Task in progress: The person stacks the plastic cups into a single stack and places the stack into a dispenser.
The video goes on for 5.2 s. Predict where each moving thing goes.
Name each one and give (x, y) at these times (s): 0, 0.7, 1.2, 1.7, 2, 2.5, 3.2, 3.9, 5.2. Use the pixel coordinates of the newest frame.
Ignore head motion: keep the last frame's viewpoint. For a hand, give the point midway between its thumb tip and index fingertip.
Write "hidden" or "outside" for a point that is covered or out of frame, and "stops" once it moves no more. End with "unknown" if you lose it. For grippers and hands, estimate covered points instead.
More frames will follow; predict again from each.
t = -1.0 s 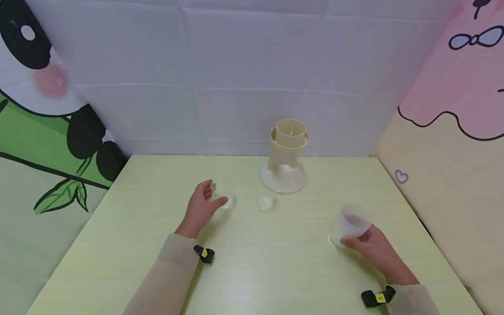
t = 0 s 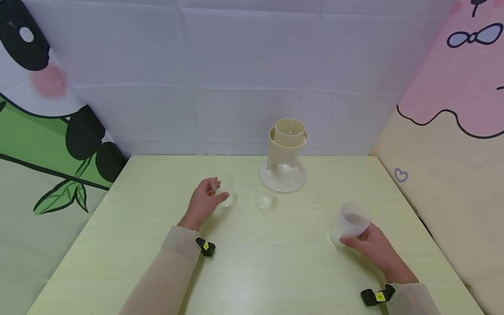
clear plastic cup: (224, 191) (224, 190) (229, 187) (258, 180) (278, 182) (297, 190) (328, 188) (353, 190) (356, 214)
left hand: (216, 185) (216, 183) (222, 177) (251, 175) (271, 176) (296, 186) (322, 184) (344, 190) (348, 208)

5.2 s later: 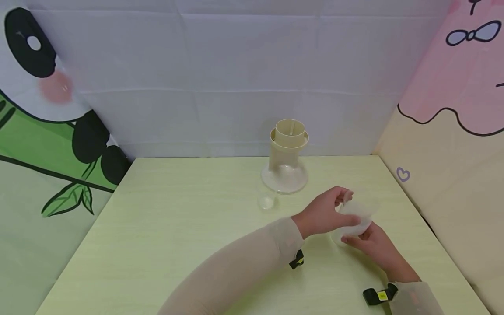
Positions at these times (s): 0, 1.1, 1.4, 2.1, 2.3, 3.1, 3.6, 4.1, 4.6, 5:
left hand: (349, 208) (336, 207) (330, 204) (295, 187) (281, 178) (255, 178) (260, 183) (263, 186) stops

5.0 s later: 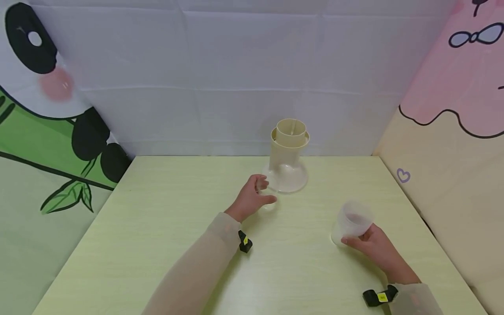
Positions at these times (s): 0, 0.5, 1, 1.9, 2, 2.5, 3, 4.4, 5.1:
clear plastic cup: (269, 192) (278, 192) (297, 191) (335, 190) (339, 189) (358, 189) (357, 193) (354, 216) (353, 216)
left hand: (265, 186) (274, 187) (295, 187) (331, 188) (335, 187) (355, 185) (356, 189) (348, 212) (341, 210)

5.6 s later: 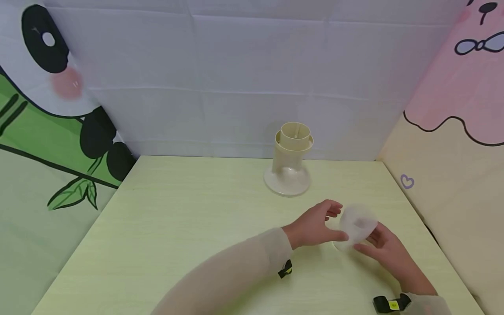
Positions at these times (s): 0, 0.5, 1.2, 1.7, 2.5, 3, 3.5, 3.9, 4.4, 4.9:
stack of translucent plastic cups: (355, 227) (355, 227) (353, 226) (345, 216) (321, 159) (310, 119) (299, 106) (299, 110) (297, 119) (295, 140)
left hand: (337, 221) (341, 226) (337, 222) (329, 211) (305, 157) (294, 115) (284, 98) (285, 107) (283, 118) (277, 125)
right hand: (348, 230) (349, 230) (347, 228) (338, 218) (314, 164) (304, 123) (293, 107) (293, 114) (293, 125) (294, 129)

